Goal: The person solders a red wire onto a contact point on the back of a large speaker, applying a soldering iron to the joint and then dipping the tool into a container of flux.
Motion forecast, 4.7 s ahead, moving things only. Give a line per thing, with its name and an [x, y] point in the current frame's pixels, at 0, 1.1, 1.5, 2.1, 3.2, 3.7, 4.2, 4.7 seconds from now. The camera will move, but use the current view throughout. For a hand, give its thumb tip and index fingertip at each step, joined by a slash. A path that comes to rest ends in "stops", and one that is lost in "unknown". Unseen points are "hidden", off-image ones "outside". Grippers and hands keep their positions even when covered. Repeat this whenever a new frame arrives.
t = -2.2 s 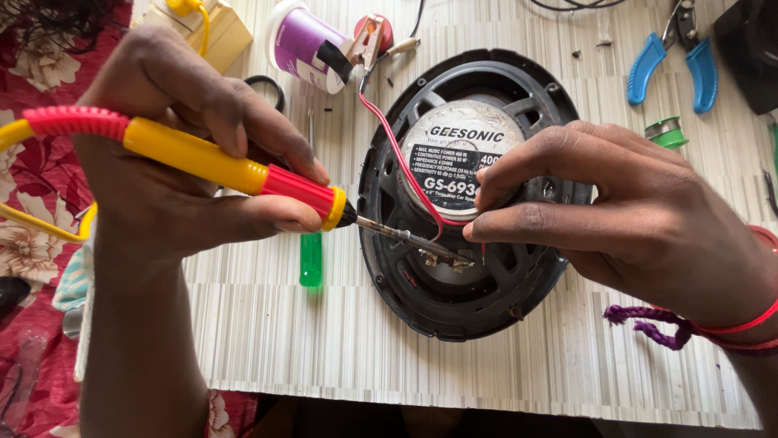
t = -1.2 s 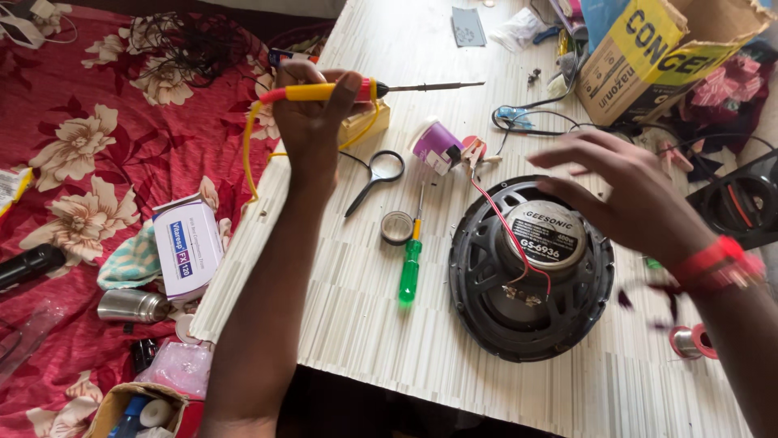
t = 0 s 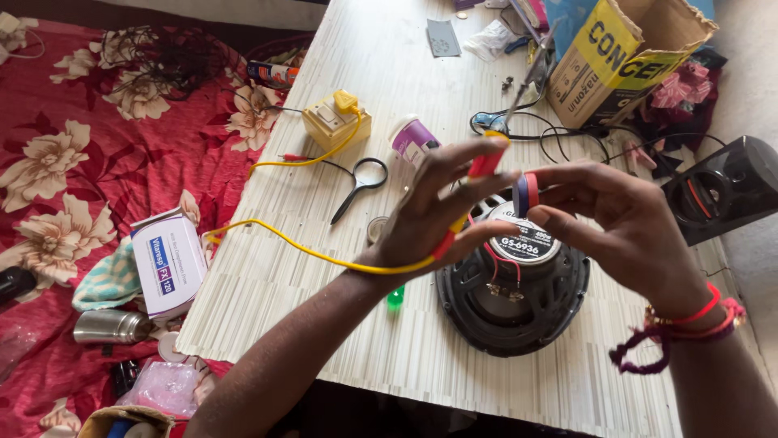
yellow and red soldering iron: [474, 183] [486, 184] [501, 195] [507, 213] [425, 158] [441, 172] [443, 176] [445, 182]
small blue flux container: [520, 197] [519, 228] [529, 245] [540, 259] [549, 291] [541, 307] [539, 310] [539, 313]
round red flux lid: [531, 192] [594, 221] [631, 300] hidden [623, 307] stops
left hand: [512, 238]/[512, 179] [516, 265]/[523, 201] [521, 278]/[530, 214] [533, 295]/[542, 234] [419, 165]/[414, 139] [444, 191]/[432, 153] [450, 198]/[440, 152] [455, 203]/[443, 162]
right hand: [544, 222]/[535, 179] [585, 261]/[608, 200] [626, 321]/[639, 287] [531, 306]/[560, 225] [552, 326]/[556, 266] [547, 343]/[545, 283] [547, 346]/[542, 288] [547, 349]/[542, 290]

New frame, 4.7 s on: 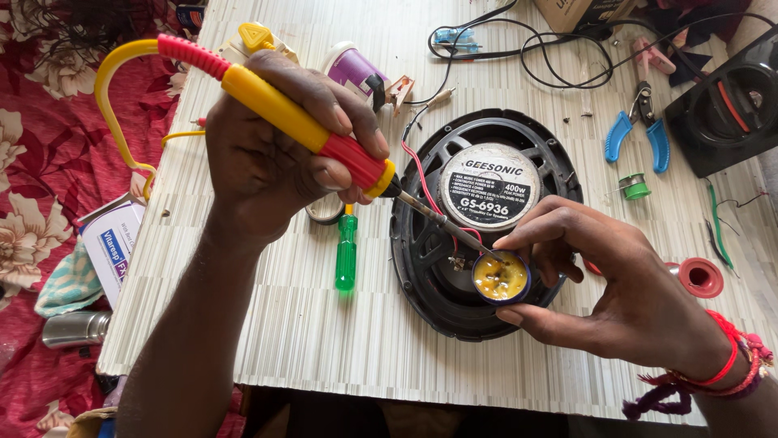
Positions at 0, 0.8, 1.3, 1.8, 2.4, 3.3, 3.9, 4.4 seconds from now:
yellow and red soldering iron: [328, 144] [315, 135] [355, 177] [360, 175] [360, 184] [346, 244] [345, 253] [339, 230]
small blue flux container: [501, 277] [557, 195] [536, 187] [537, 191] [538, 192] stops
left hand: [341, 171]/[328, 117] [308, 163]/[302, 103] [383, 216]/[375, 164] [387, 217]/[380, 164] [390, 224]/[382, 171] [392, 289]/[382, 249] [401, 295]/[390, 258] [385, 261]/[383, 222]
right hand: [513, 318]/[502, 250] [554, 242]/[565, 169] [538, 228]/[549, 155] [538, 230]/[547, 157] [538, 232]/[546, 161] [537, 233]/[545, 162] stops

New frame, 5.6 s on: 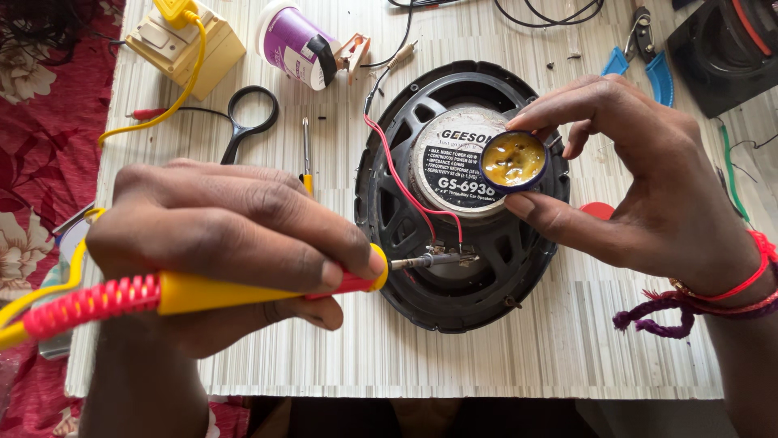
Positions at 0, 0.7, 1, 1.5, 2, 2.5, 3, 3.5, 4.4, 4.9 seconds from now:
yellow and red soldering iron: [261, 287] [228, 290] [188, 201] [221, 201] [205, 201] [237, 253] [239, 252] [246, 270] [228, 301] [218, 300]
small blue flux container: [513, 162] [514, 164] [504, 183] [496, 195] [494, 196] [498, 195] stops
left hand: [344, 317]/[323, 276] [275, 331]/[260, 277] [244, 246]/[210, 178] [288, 242]/[241, 177] [272, 241]/[232, 172] [301, 292]/[287, 244] [306, 287]/[293, 240] [319, 313]/[304, 258] [323, 320]/[304, 299] [319, 316]/[297, 291]
right hand: [515, 206]/[520, 125] [518, 211]/[525, 130] [517, 227]/[507, 145] [511, 237]/[498, 161] [511, 237]/[498, 162] [511, 233]/[501, 160] [513, 235]/[504, 160] stops

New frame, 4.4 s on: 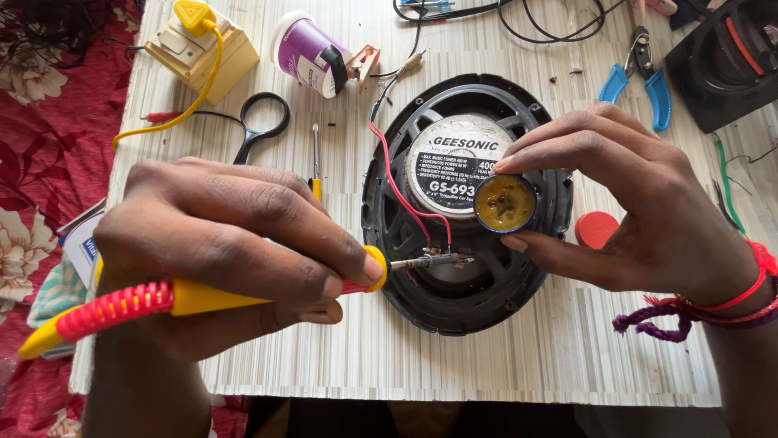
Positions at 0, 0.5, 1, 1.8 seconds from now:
yellow and red soldering iron: [255, 292] [246, 291] [252, 292] [185, 263]
small blue flux container: [504, 203] [507, 203] [509, 204] [591, 186]
left hand: [342, 313]/[326, 292] [338, 310]/[320, 284] [330, 317]/[319, 287] [208, 293]/[180, 246]
right hand: [520, 242]/[508, 170] [521, 245]/[510, 170] [522, 244]/[510, 170] [606, 210]/[602, 150]

